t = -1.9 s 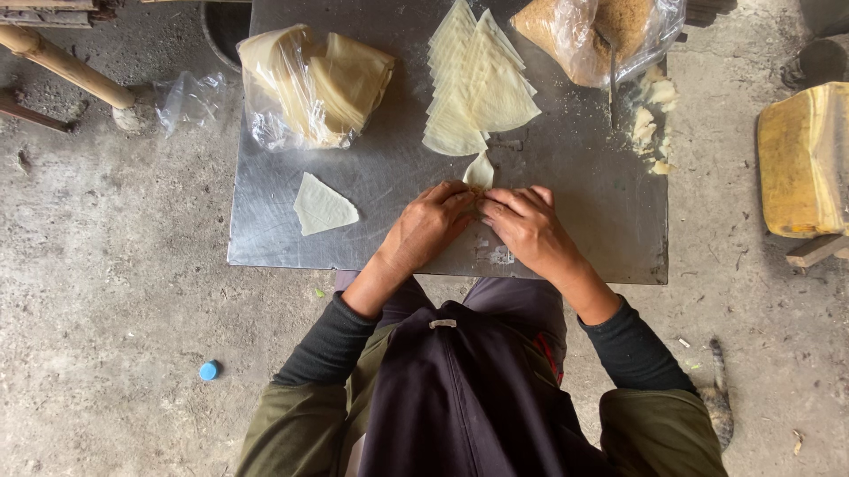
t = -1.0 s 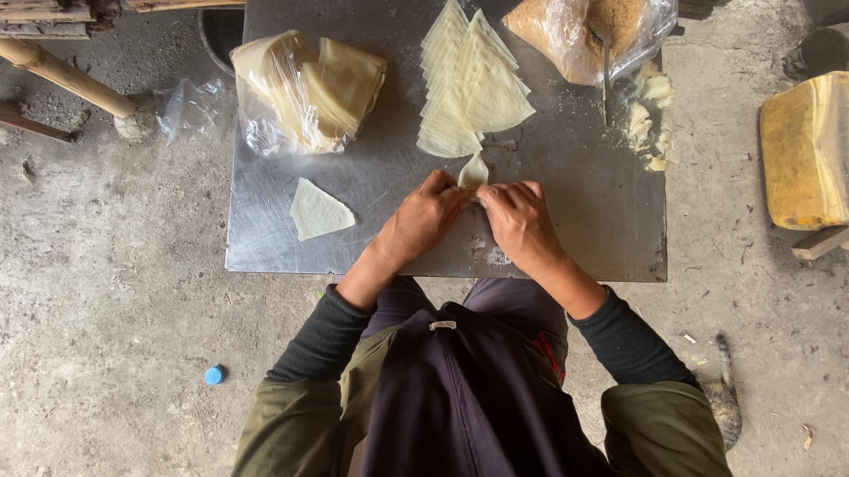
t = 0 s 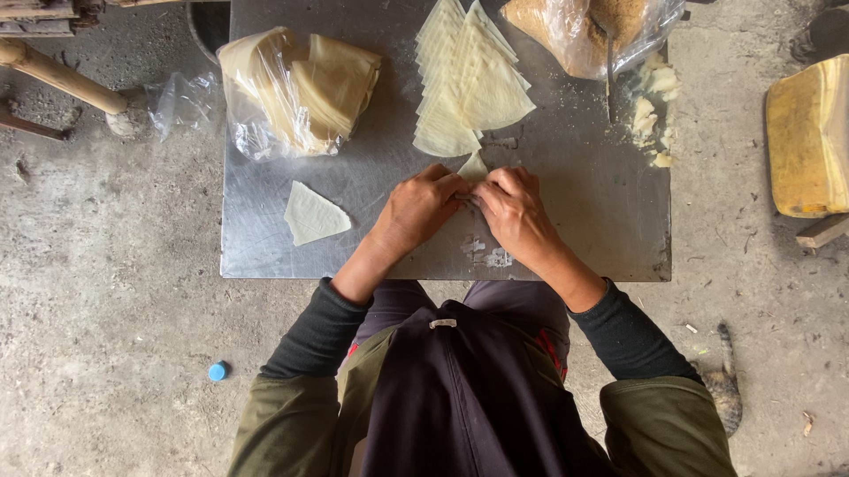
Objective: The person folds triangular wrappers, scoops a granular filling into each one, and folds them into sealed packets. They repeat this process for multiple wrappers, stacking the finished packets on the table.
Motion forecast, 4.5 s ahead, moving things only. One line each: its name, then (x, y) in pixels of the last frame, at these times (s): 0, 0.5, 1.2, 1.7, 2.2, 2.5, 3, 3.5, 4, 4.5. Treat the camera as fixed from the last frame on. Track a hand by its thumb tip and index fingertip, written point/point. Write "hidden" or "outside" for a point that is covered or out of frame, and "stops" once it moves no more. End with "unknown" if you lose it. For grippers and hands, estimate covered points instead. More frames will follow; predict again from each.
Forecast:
pale triangular pastry wrapper: (472, 176) (469, 176) (471, 172) (467, 175) (467, 174) (469, 176) (466, 206) (461, 189) (462, 190) (467, 200)
left hand: (463, 199)/(463, 186) (461, 194)/(458, 187) (461, 191)/(458, 177) (457, 184)/(458, 174) (459, 172)/(458, 165) (462, 179)/(459, 164) (457, 210)/(452, 200) (445, 196)/(453, 172) (448, 193)/(450, 176) (455, 206)/(455, 186)
right hand: (477, 200)/(477, 191) (469, 201)/(474, 190) (472, 190)/(477, 182) (471, 190)/(475, 183) (476, 184)/(478, 172) (477, 187)/(478, 170) (470, 238)/(476, 210) (461, 204)/(466, 156) (473, 202)/(469, 180) (474, 213)/(477, 189)

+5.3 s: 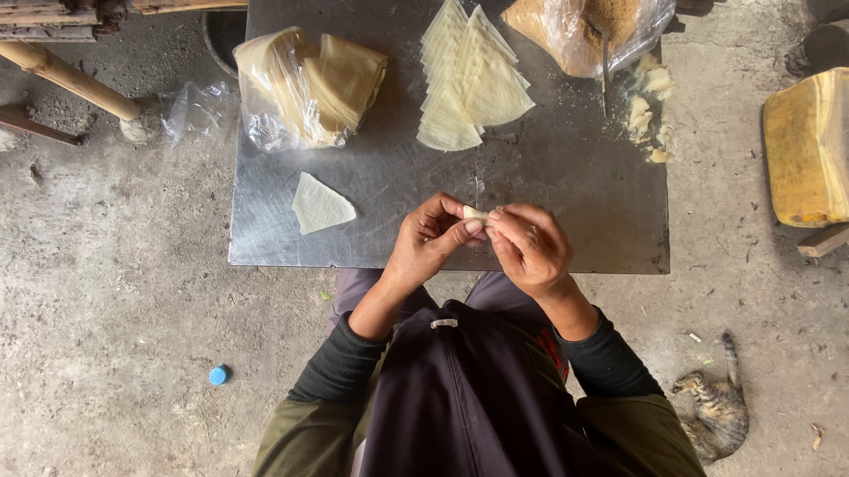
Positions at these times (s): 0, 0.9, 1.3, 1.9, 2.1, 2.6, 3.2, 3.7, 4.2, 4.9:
pale triangular pastry wrapper: hidden hidden hidden (500, 80) (531, 65) (505, 150) (473, 187) (478, 198) (479, 199) (473, 195)
metal spoon: (605, 64) (605, 64) (605, 64) (605, 64) (605, 64) (605, 64) (605, 64) (605, 64) (614, 44) (647, 35)
left hand: (472, 222)/(472, 217) (475, 116)/(454, 117) (471, 119)/(458, 112) (467, 124)/(454, 119) (467, 122)/(455, 119) (481, 108)/(470, 107) (441, 186)/(438, 186) (456, 206)/(443, 188) (456, 203)/(448, 199) (450, 201)/(443, 192)
right hand: (490, 225)/(496, 211) (473, 282)/(477, 279) (505, 157)/(508, 135) (513, 77)/(521, 54) (546, 47)/(561, 23) (513, 151)/(517, 129) (462, 217)/(453, 201) (563, 134)/(584, 110) (616, 67)/(621, 50) (690, 38)/(677, 39)

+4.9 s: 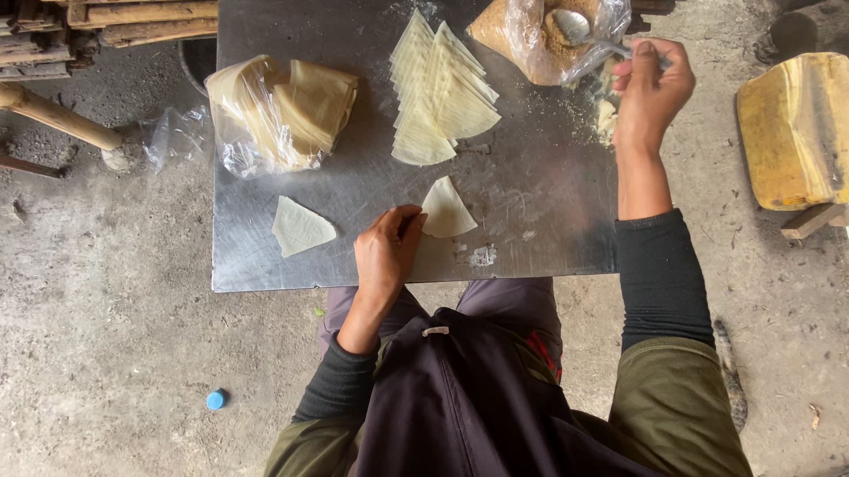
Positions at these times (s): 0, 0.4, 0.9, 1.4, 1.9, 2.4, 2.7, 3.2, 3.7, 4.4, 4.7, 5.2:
metal spoon: (605, 44) (608, 67) (493, 217) (480, 232) (602, 76) (557, 81) stops
left hand: (423, 218)/(416, 209) (422, 219)/(415, 210) (416, 219)/(403, 205) (415, 222)/(404, 208) (417, 223)/(410, 209) (424, 227)/(420, 211) (429, 228)/(424, 212) (432, 225)/(431, 212) (438, 240)/(439, 218) (435, 239)/(442, 224) (439, 224)/(436, 215) (438, 230)/(438, 217)
right hand: (646, 45)/(634, 46) (662, 79)/(653, 80) (535, 228)/(524, 220) (512, 260)/(512, 250) (613, 92)/(611, 77) (500, 224)/(503, 203) (470, 238)/(469, 222) (454, 235)/(451, 221) (457, 243)/(453, 227) (459, 235)/(454, 227) (457, 230)/(456, 220) (451, 234)/(452, 225)

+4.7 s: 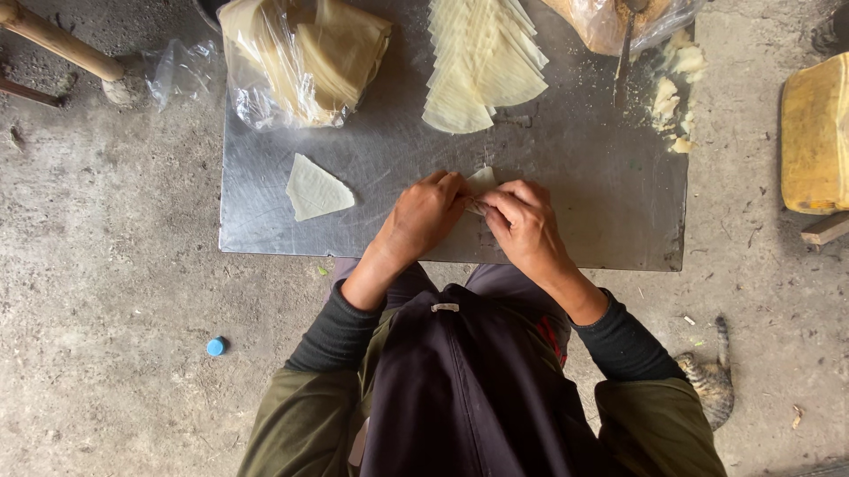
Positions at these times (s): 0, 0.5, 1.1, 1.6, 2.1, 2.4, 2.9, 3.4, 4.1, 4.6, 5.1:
left hand: (465, 198)/(461, 188) (464, 205)/(466, 190) (466, 192)/(460, 180) (467, 191)/(457, 183) (463, 193)/(457, 180) (465, 196)/(456, 187) (462, 195)/(461, 182) (460, 189)/(463, 170) (473, 199)/(470, 170) (445, 124)/(437, 103) (457, 102)/(465, 92)
right hand: (484, 207)/(484, 196) (477, 210)/(479, 201) (475, 202)/(480, 190) (481, 197)/(482, 183) (481, 195)/(483, 183) (482, 196)/(485, 186) (483, 195)/(483, 184) (470, 213)/(486, 170) (485, 218)/(489, 207) (467, 264)/(480, 267) (490, 130)/(495, 111)

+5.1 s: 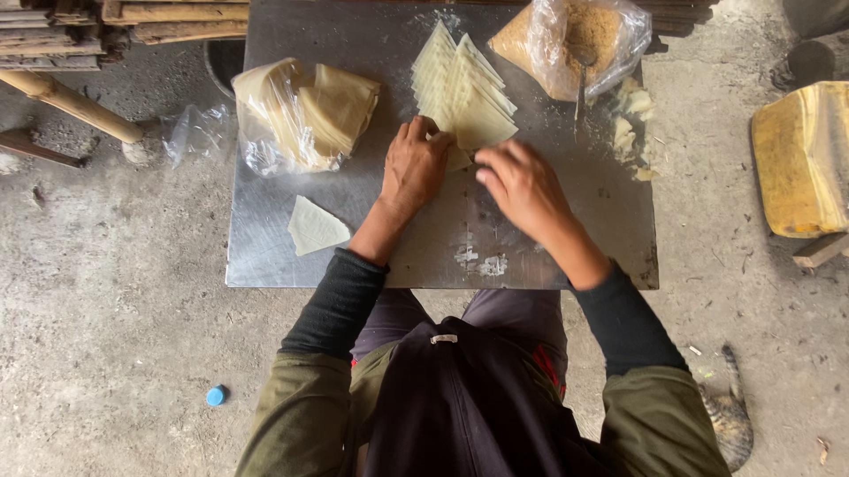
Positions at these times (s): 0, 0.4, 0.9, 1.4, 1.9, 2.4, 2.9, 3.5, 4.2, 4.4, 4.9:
pale triangular pastry wrapper: hidden (473, 112) (513, 112) (449, 166) (458, 178) stops
metal spoon: (581, 85) (581, 85) (581, 85) (581, 85) (581, 85) (609, 73) (618, 62) (628, 93) (492, 192) (490, 191) (625, 86)
left hand: (445, 147)/(452, 138) (442, 149)/(454, 135) (440, 151)/(451, 134) (420, 162)/(423, 163) (435, 184)/(427, 177) (434, 189)/(430, 182) (437, 191)/(434, 182) (435, 189)/(429, 179) (433, 189)/(427, 176) (433, 189)/(426, 176) (435, 182)/(431, 173)
right hand: (475, 169)/(479, 153) (476, 134)/(477, 129) (535, 89)/(530, 87) (438, 197)/(435, 186) (553, 137)/(556, 122) (608, 90)/(611, 70) (633, 64)/(627, 59) (677, 105)/(672, 103) (528, 218)/(524, 206) (523, 222)/(520, 211) (623, 121)/(621, 100)

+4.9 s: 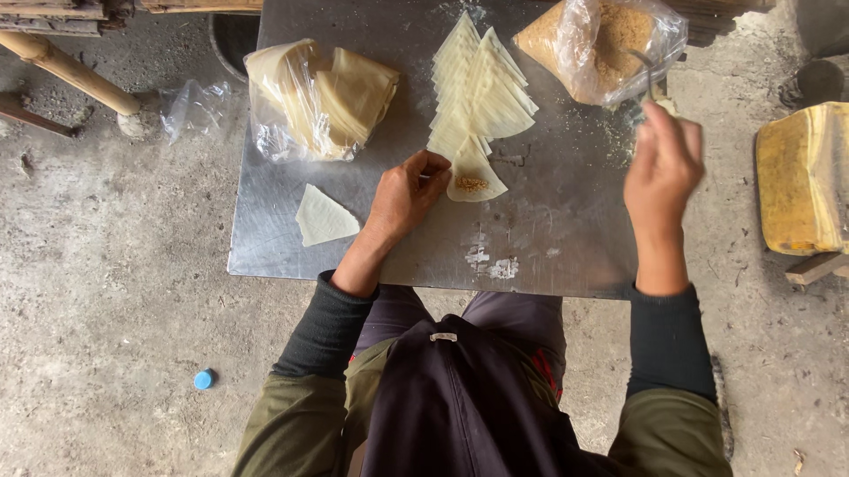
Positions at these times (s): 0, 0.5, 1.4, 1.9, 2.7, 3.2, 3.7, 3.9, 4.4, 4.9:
metal spoon: (650, 90) (601, 88) stops
left hand: (447, 176)/(443, 166) (452, 186)/(448, 173) (459, 189)/(462, 181) (464, 203)/(469, 181) (463, 195)/(457, 183) (465, 200)/(460, 187) (466, 191)/(456, 183) (466, 187)/(457, 182) (463, 188)/(456, 180) (461, 183)/(454, 173)
right hand: (643, 126)/(643, 104) (549, 180)/(548, 159) (480, 191)/(477, 175) (481, 198)/(476, 184) (481, 195)/(480, 188) (474, 206)/(478, 196) (473, 203)/(478, 194) (477, 197)/(478, 188) (475, 193)/(479, 184) (477, 188)/(479, 180)

